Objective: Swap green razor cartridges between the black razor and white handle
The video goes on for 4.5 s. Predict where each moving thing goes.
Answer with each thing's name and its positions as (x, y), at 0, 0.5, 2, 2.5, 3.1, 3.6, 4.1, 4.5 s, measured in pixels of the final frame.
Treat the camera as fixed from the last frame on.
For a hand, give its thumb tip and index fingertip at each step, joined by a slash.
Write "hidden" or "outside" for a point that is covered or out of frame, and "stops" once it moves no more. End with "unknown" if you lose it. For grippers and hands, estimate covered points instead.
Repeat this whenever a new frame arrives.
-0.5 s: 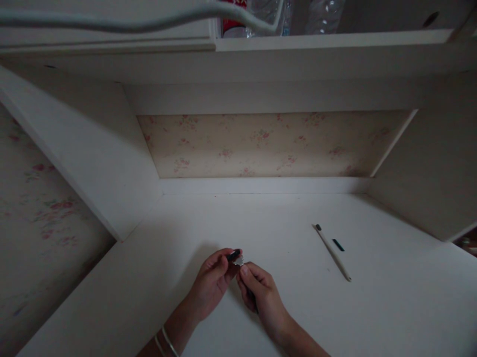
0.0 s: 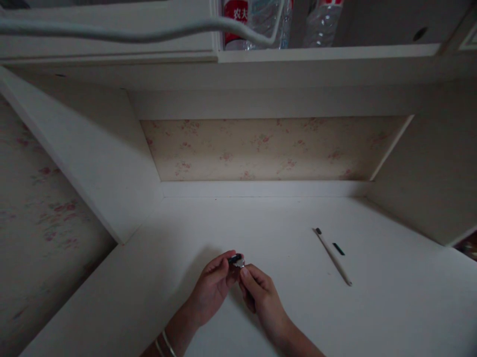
gray and black razor handle: (247, 285) (248, 291) (246, 289) (247, 289) (253, 299) (252, 290) (249, 289) (248, 290)
green razor cartridge: (235, 259) (234, 259) (235, 262) (233, 270) (235, 275) (235, 265) (236, 261) (236, 260)
left hand: (228, 260)/(234, 253) (227, 259)/(233, 253) (231, 269)/(233, 254) (229, 277)/(235, 264) (234, 279)/(243, 277) (232, 270)/(237, 258) (233, 265)/(236, 260) (234, 264)/(236, 265)
right hand: (242, 267)/(243, 287) (244, 267)/(243, 288) (242, 272)/(243, 290) (241, 273)/(243, 294) (244, 273)/(239, 292) (242, 272)/(238, 283) (243, 266)/(234, 271) (242, 265)/(231, 274)

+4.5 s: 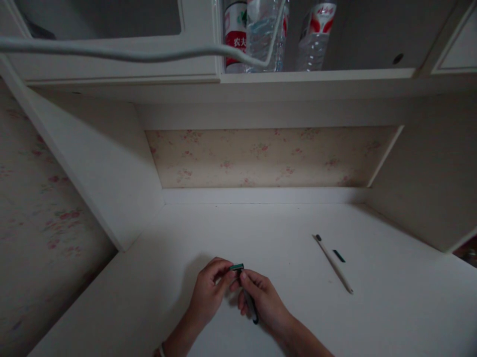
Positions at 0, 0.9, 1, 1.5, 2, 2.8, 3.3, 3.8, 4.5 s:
gray and black razor handle: (249, 297) (264, 265) (271, 258) (318, 253) (317, 251) (318, 257) stops
green razor cartridge: (237, 267) (248, 246) (258, 239) (304, 238) (309, 239) stops
left hand: (235, 271)/(237, 273) (236, 271)/(233, 261) (235, 271)/(234, 261) (237, 275)/(236, 266) (238, 278)/(239, 271) (240, 282)/(243, 277) (240, 283)/(243, 278) stops
right hand: (243, 272)/(232, 281) (257, 262)/(256, 260) (268, 256)/(266, 254) (315, 253)/(314, 253) (310, 253)/(309, 247) (270, 276)/(267, 283) stops

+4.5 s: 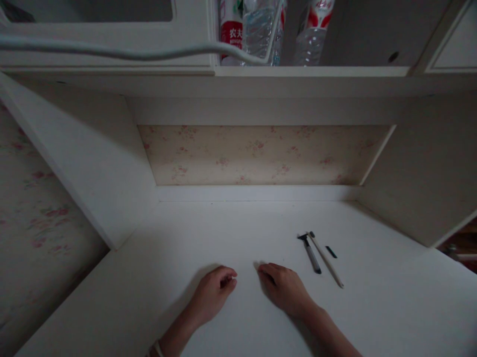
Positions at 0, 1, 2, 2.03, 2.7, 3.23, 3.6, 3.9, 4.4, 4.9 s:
gray and black razor handle: (312, 256) (312, 256) (312, 256) (312, 256) (312, 256) (312, 256) (308, 247) (308, 248) (295, 247) (247, 259)
green razor cartridge: (303, 236) (303, 236) (303, 236) (303, 236) (303, 236) (303, 236) (302, 236) (301, 236) (289, 226) (256, 231)
left hand: (235, 280)/(238, 277) (235, 280)/(239, 280) (234, 281)/(238, 284) (234, 281)/(238, 284) (235, 282)/(239, 287) (235, 281)/(238, 287) (234, 282)/(238, 288) (235, 282)/(238, 289) (234, 283)/(238, 290) (241, 288)/(243, 289)
right hand: (264, 272)/(262, 279) (264, 273)/(261, 279) (266, 272)/(262, 279) (265, 272)/(262, 279) (265, 272)/(262, 279) (302, 251)/(301, 245) (304, 257)/(305, 251) (305, 259)/(303, 259) (299, 254)/(289, 244) (252, 259)/(247, 255)

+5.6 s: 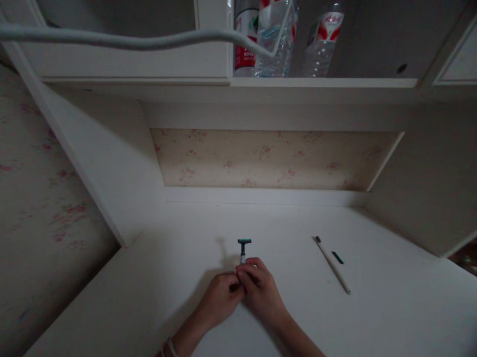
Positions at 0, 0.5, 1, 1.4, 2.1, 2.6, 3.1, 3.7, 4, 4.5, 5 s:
gray and black razor handle: (243, 261) (224, 249) (177, 242) (173, 243) stops
green razor cartridge: (244, 241) (224, 226) (181, 223) stops
white toothbrush with dark bristles: (333, 266) (333, 266) (333, 266) (333, 266) (274, 247) (189, 237) (186, 239) (191, 241) (197, 242) (195, 244) (189, 241)
green razor cartridge: (338, 258) (338, 258) (338, 258) (338, 258) (338, 258) (338, 258) (338, 258) (338, 258) (335, 256) (256, 245) (197, 241)
left hand: (243, 284)/(247, 295) (225, 259)/(225, 272) (176, 253)/(175, 259) (172, 250)/(170, 256) (169, 247)/(166, 249) (188, 257)/(190, 262) (186, 256)/(187, 247) (186, 259)/(188, 252) (189, 258)/(190, 252) (183, 258)/(184, 261) (177, 257)/(182, 256)
right hand: (240, 270)/(234, 273) (247, 265)/(240, 264) (240, 282)/(233, 289) (271, 263)/(266, 266) (281, 254)/(274, 249) (193, 243)/(191, 244) (228, 241)/(224, 241) (351, 265)/(331, 248) (344, 262)/(329, 250) (260, 251)/(254, 239) (197, 248)/(194, 236)

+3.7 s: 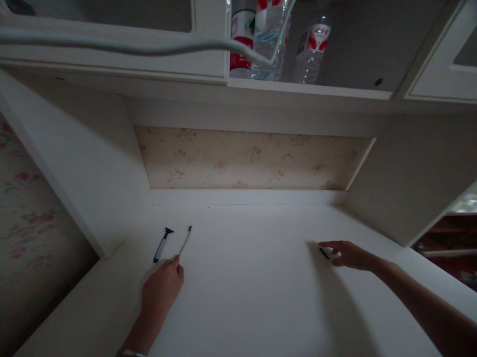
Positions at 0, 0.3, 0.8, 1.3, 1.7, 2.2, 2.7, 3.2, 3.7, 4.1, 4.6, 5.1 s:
white toothbrush with dark bristles: (183, 247) (189, 248) (187, 249) (180, 247) (173, 246) (172, 246) stops
green razor cartridge: (325, 253) (322, 252) (250, 246) (189, 246) (186, 241) (184, 245) stops
left hand: (177, 266)/(179, 259) (181, 265)/(182, 258) (174, 266)/(175, 268) (168, 265)/(172, 263) (167, 264)/(168, 270) (168, 264)/(168, 265) (198, 262)/(203, 261) (246, 273)/(251, 292) stops
right hand: (336, 260)/(319, 245) (331, 257)/(317, 247) (254, 253)/(247, 240) (189, 254)/(185, 241) (186, 249)/(184, 235) (182, 255)/(185, 237) (235, 285)/(229, 284) (242, 298)/(239, 306) (243, 300)/(240, 308) (243, 300)/(237, 308) stops

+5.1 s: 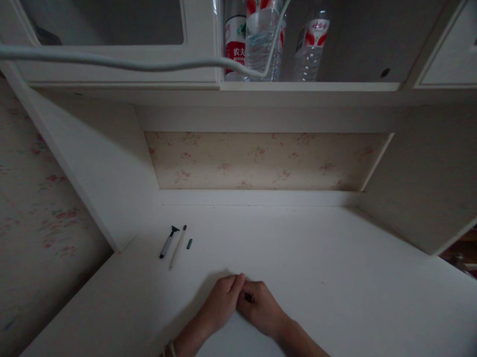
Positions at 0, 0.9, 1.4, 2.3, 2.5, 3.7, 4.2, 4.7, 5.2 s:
left hand: (244, 274)/(246, 293) (244, 274)/(247, 293) (243, 274)/(247, 293) (244, 274)/(247, 293) (243, 274)/(247, 293) (243, 274)/(246, 295) (244, 275)/(247, 294) (244, 275)/(247, 296) (182, 237)/(183, 243)

